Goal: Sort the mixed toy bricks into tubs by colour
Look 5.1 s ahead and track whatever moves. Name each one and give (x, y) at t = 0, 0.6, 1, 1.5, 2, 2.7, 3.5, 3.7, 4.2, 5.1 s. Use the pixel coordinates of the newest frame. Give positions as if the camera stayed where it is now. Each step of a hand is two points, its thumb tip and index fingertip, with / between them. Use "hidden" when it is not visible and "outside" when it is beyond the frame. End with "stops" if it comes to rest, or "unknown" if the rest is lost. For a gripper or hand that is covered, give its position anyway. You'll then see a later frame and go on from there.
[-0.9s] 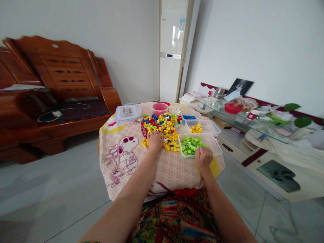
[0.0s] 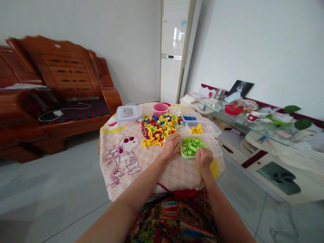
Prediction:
left hand: (180, 142)/(183, 139) (165, 136)/(168, 136) (168, 137)/(169, 136) (167, 136)/(168, 135) (168, 137)/(170, 133) (167, 138)/(168, 137) (184, 146)/(187, 142) (171, 138)/(174, 136) (162, 137)/(166, 135) (176, 139)/(178, 137)

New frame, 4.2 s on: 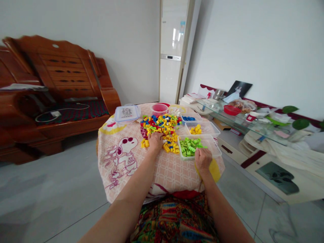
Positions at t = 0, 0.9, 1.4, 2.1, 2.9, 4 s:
left hand: (161, 137)/(165, 135) (175, 139)/(177, 138) (166, 135)/(168, 130) (159, 134)/(160, 133) (156, 135)/(159, 132) (176, 139)/(180, 135)

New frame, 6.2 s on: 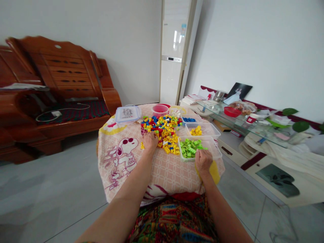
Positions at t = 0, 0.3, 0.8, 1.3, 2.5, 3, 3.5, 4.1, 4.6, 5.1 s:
left hand: (154, 137)/(155, 136) (156, 133)/(158, 131) (182, 143)/(185, 143) (178, 140)/(181, 139) (158, 135)/(160, 134) (181, 142)/(183, 142) (172, 134)/(173, 128) (165, 135)/(167, 134) (157, 134)/(160, 131) (159, 129)/(158, 131)

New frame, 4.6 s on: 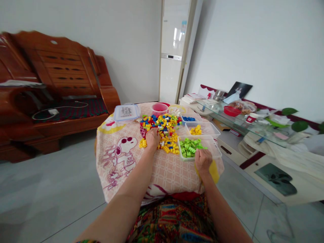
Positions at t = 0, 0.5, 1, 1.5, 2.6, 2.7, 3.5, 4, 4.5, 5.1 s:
left hand: (157, 134)/(159, 130) (159, 128)/(158, 130) (160, 130)/(160, 128) (181, 136)/(183, 134) (163, 129)/(164, 128) (163, 129)/(164, 128) (182, 141)/(185, 140) (169, 137)/(169, 136) (169, 137)/(171, 138) (172, 137)/(176, 135)

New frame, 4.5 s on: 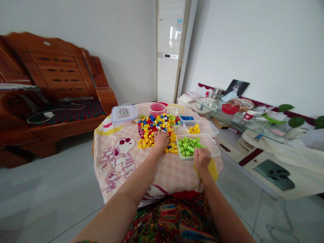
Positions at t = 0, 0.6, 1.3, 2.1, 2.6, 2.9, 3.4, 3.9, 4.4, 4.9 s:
clear tub of green bricks: (198, 146) (198, 146) (198, 146) (205, 147) stops
bunch of mostly yellow bricks: (172, 146) (172, 146) (172, 146) (172, 146) (172, 146) (172, 146) (170, 142) (168, 136) (161, 137) (158, 138)
left hand: (167, 137)/(169, 138) (171, 137)/(174, 135) (163, 135)/(166, 133) (160, 133)/(164, 130) (147, 136)/(143, 132) (153, 134)/(152, 130) (178, 152)/(176, 141) (175, 144)/(176, 142) (177, 140)/(180, 137) (172, 139)/(175, 137)
right hand: (197, 149)/(195, 155) (194, 149)/(195, 156) (182, 157)/(188, 160) (189, 156)/(191, 157) (189, 155)/(192, 157) (189, 155)/(191, 157) (189, 155)/(191, 157) (189, 155)/(191, 157) (188, 155)/(191, 157) (191, 156)/(192, 156)

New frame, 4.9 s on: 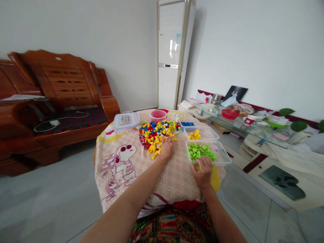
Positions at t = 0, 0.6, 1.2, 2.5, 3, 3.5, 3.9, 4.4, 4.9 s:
left hand: (173, 145)/(176, 142) (172, 145)/(176, 143) (172, 146)/(176, 144) (173, 139)/(175, 134) (174, 145)/(173, 144) (174, 143)/(177, 140) (182, 142)/(186, 135) (174, 144)/(174, 140) (172, 144)/(175, 144)
right hand: (192, 162)/(194, 162) (185, 140)/(186, 135) (181, 142)/(179, 138) (192, 146)/(192, 140) stops

